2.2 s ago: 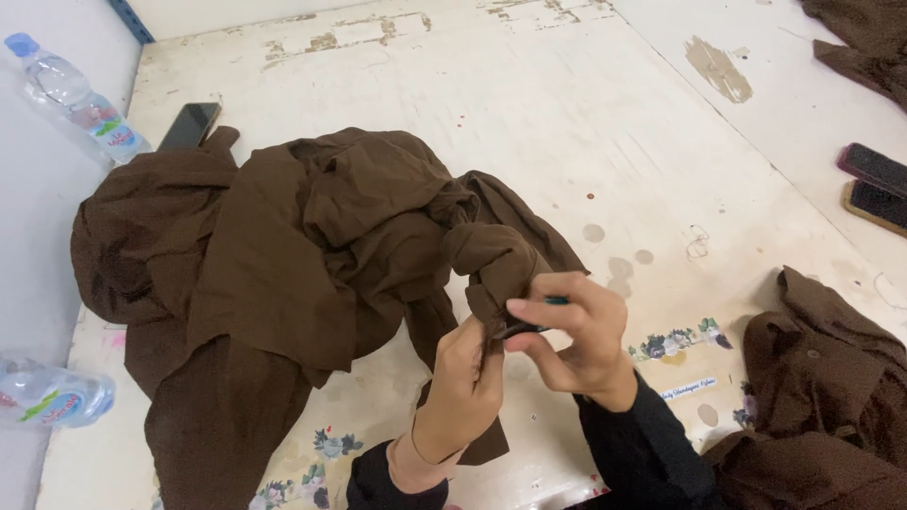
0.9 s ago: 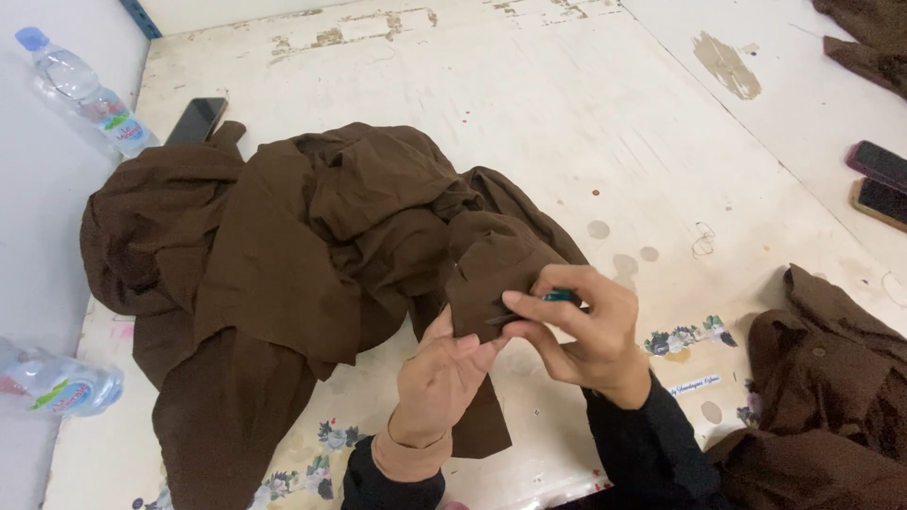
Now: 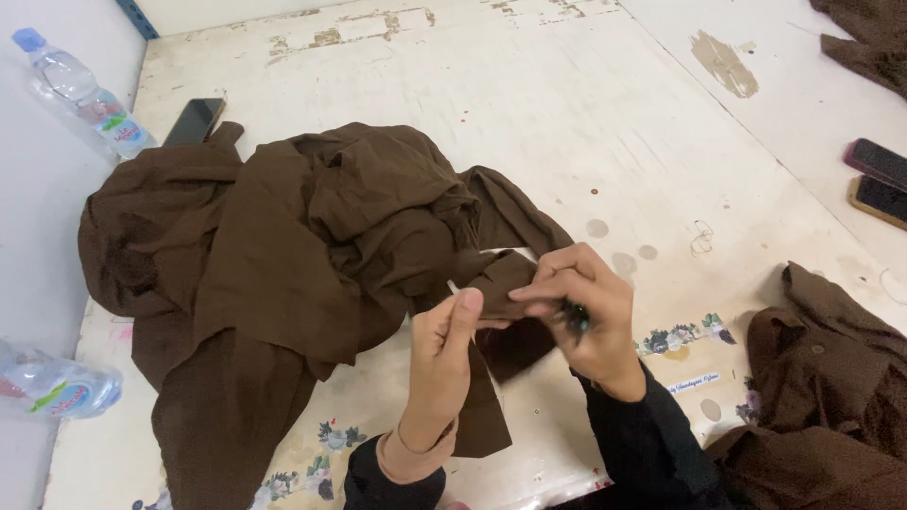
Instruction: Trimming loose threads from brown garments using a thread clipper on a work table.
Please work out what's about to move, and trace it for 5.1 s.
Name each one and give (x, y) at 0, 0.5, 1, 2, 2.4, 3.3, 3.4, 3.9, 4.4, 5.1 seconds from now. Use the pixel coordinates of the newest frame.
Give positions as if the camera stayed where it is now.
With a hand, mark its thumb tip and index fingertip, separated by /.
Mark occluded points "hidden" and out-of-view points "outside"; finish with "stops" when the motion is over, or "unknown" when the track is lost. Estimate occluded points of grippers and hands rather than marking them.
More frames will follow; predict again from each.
teal and black thread clipper: (574, 315) (601, 281) (552, 296) (605, 267) (525, 292) (509, 329) (514, 323) (532, 305) (611, 251) (512, 330)
brown garment: (351, 259) (348, 260) (349, 262) (351, 264) (357, 259) (342, 259) (340, 261) (337, 263) (338, 260) (346, 285)
left hand: (473, 293)/(504, 325) (521, 320)/(515, 328) (497, 303)/(500, 307) (474, 295)/(481, 307) (470, 322)/(492, 338) (443, 292)/(459, 307) (439, 288)/(455, 303) (419, 274)/(436, 279) (515, 306)/(486, 350) (383, 333)/(414, 324)
right hand: (529, 300)/(515, 293) (543, 274)/(544, 289) (531, 302)/(534, 274) (556, 251)/(561, 269) (479, 289)/(489, 315) (467, 333)/(467, 331) (476, 338)/(478, 311) (473, 319)/(481, 283) (571, 220)/(570, 198) (501, 299)/(504, 330)

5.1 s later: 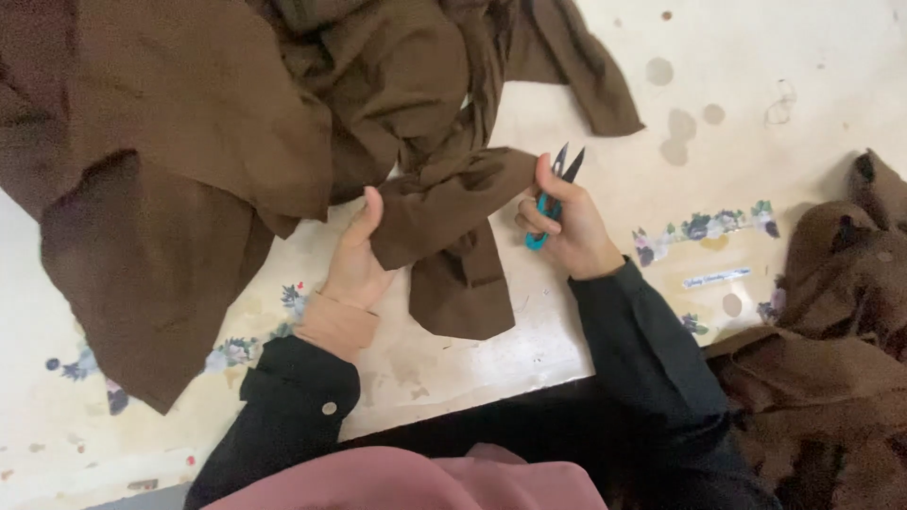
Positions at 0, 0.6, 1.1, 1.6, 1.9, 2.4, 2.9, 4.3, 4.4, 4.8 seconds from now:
teal and black thread clipper: (553, 195) (593, 186) (496, 299) (509, 256) (488, 266) (517, 276) (550, 254) (500, 256) (510, 259) (605, 257)
brown garment: (319, 99) (316, 94) (316, 93) (324, 113) (325, 117) (319, 119) (310, 96) (323, 92) stops
left hand: (376, 181)/(418, 172) (443, 260)/(450, 218) (464, 323)/(477, 268) (437, 248)/(485, 254) (439, 273)/(463, 293) (432, 249)/(491, 263) (466, 282)/(453, 209) (480, 273)/(465, 276) (485, 276)/(467, 272) (489, 284)/(471, 279)
right hand: (545, 150)/(541, 194) (567, 159)/(575, 141) (449, 283)/(443, 272) (484, 287)/(491, 232) (465, 280)/(457, 262) (475, 310)/(476, 286) (516, 250)/(513, 271) (486, 271)/(486, 254) (498, 263)/(494, 263) (582, 253)/(567, 265)

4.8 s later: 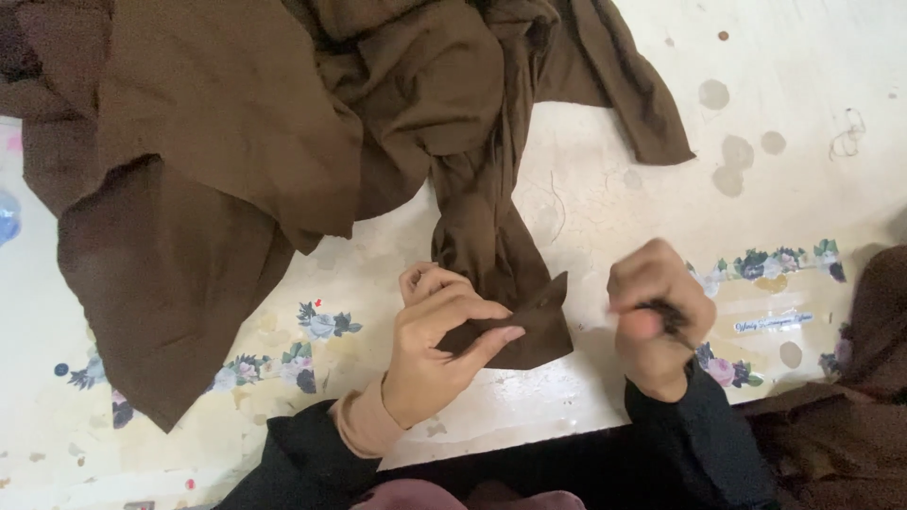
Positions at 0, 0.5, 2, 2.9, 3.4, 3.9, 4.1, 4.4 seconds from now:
teal and black thread clipper: (663, 315) (613, 335) (624, 264) (673, 477) (558, 288) (562, 292) (567, 292) (566, 273)
brown garment: (357, 113) (358, 112) (343, 112) (327, 120) (338, 118) (343, 124) stops
left hand: (523, 331)/(503, 325) (524, 336)/(525, 326) (447, 293)/(466, 286) (471, 286)/(475, 283) (482, 299)/(465, 297) (504, 316)/(489, 313) (500, 317)/(494, 319) (479, 307)/(490, 306)
right hand: (638, 310)/(615, 317) (555, 313)/(553, 311) (588, 262)/(602, 279) (578, 487)/(562, 444) (499, 317)/(490, 291) (504, 296)/(500, 303) (511, 292)/(509, 303) (566, 308)/(527, 250)

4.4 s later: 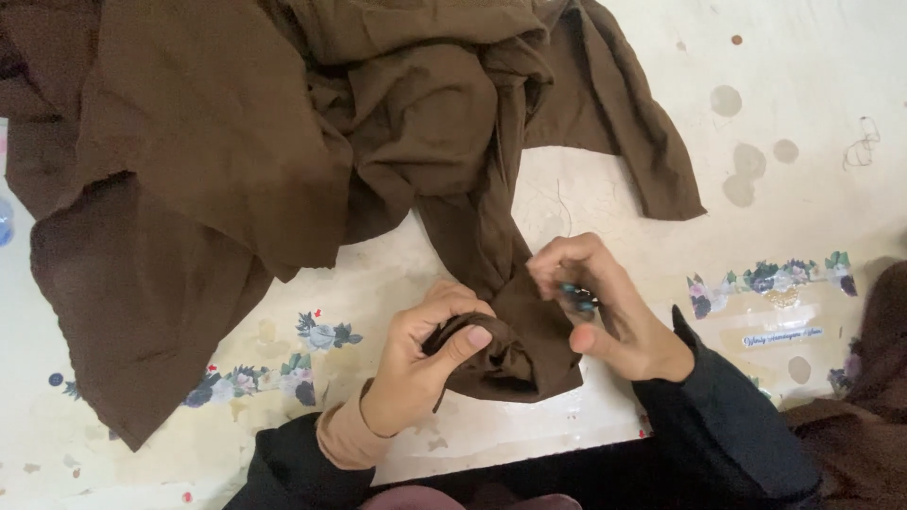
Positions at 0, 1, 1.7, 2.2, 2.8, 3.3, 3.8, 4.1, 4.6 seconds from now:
teal and black thread clipper: (578, 299) (578, 339) (574, 326) (567, 315) (589, 353) (545, 315) (605, 284) (619, 274) (707, 224)
left hand: (486, 328)/(497, 327) (493, 332)/(501, 329) (490, 323)/(500, 335) (489, 321)/(497, 331) (488, 315)/(499, 318) (484, 313)/(492, 323) (482, 315)/(491, 308) (459, 326)/(477, 322) (533, 417)/(516, 302)
right hand: (579, 338)/(537, 271) (520, 334)/(514, 324) (520, 339)/(508, 308) (547, 338)/(528, 298) (560, 340)/(529, 335) (534, 333)/(524, 311) (563, 319)/(568, 261) (563, 281)/(558, 279) (690, 215)/(643, 209)

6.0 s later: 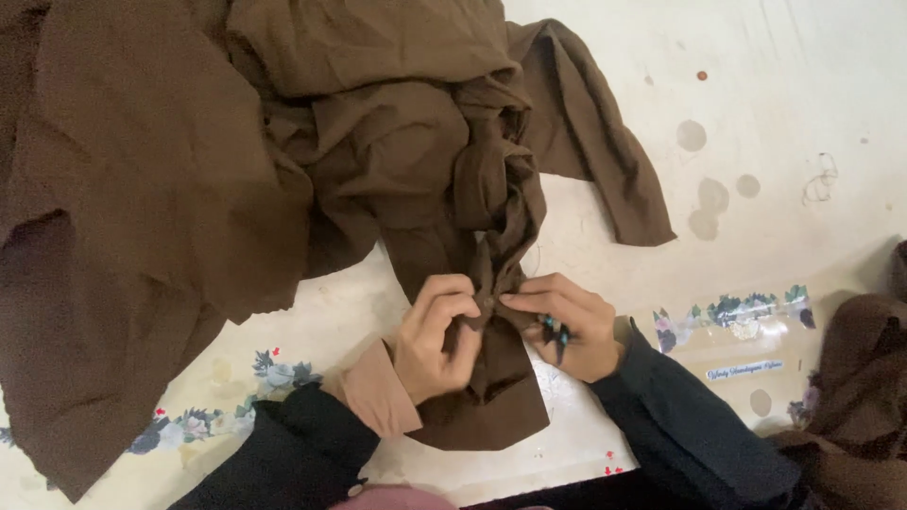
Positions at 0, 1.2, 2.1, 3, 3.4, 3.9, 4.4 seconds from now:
teal and black thread clipper: (557, 334) (554, 314) (573, 324) (609, 288) (655, 279) outside outside
brown garment: (305, 167) (312, 171) (308, 169) (296, 176) (294, 182) (330, 151) (332, 228)
left hand: (468, 308)/(477, 315) (505, 311)/(509, 294) (523, 346)/(513, 326) (525, 334)/(514, 286) (490, 285)/(478, 315) (298, 183)/(323, 181) outside
right hand: (515, 313)/(503, 303) (507, 315)/(502, 304) (538, 299)/(546, 291) (569, 268)/(560, 284) (638, 242)/(599, 239) outside outside

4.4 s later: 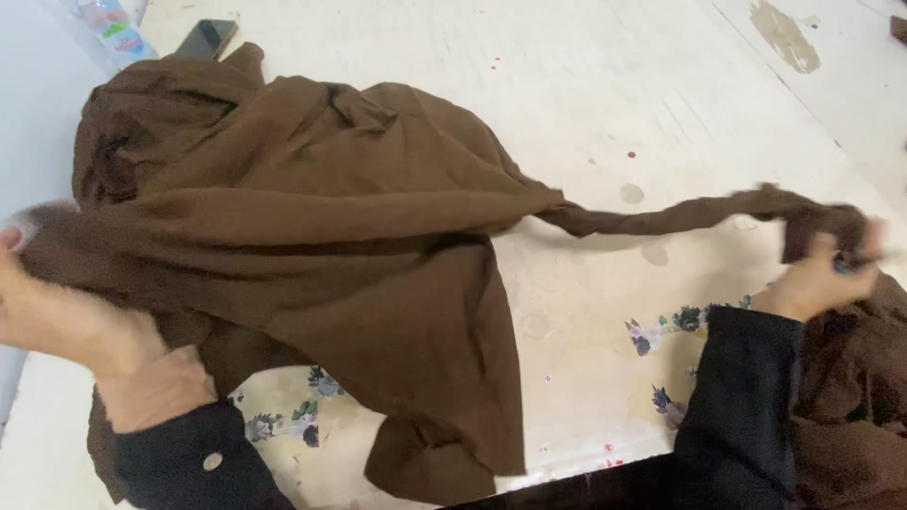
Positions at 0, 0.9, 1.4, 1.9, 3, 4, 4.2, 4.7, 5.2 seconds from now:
teal and black thread clipper: (848, 261) (702, 233) (634, 273) (545, 326) (532, 424) (550, 286) (458, 388) (476, 270) (534, 272)
brown garment: (376, 234) (439, 287) (393, 286) (401, 317) (442, 311) (416, 215) (412, 207) (410, 227) (433, 222)
left hand: (15, 234)/(27, 243) (333, 212)/(282, 161) (99, 186)/(98, 146) (358, 334)/(363, 301) (415, 371)/(402, 376) (381, 481)/(335, 367) (342, 411)/(328, 413) (397, 327)/(322, 255) (421, 256)/(392, 225)
right hand: (823, 236)/(868, 239) (697, 219)/(695, 188) (533, 288)/(528, 285) (516, 348)/(502, 298) (498, 440)/(494, 388) (521, 273)/(522, 248) (447, 388)/(409, 368) (492, 282)/(473, 261) (493, 264)/(488, 260)

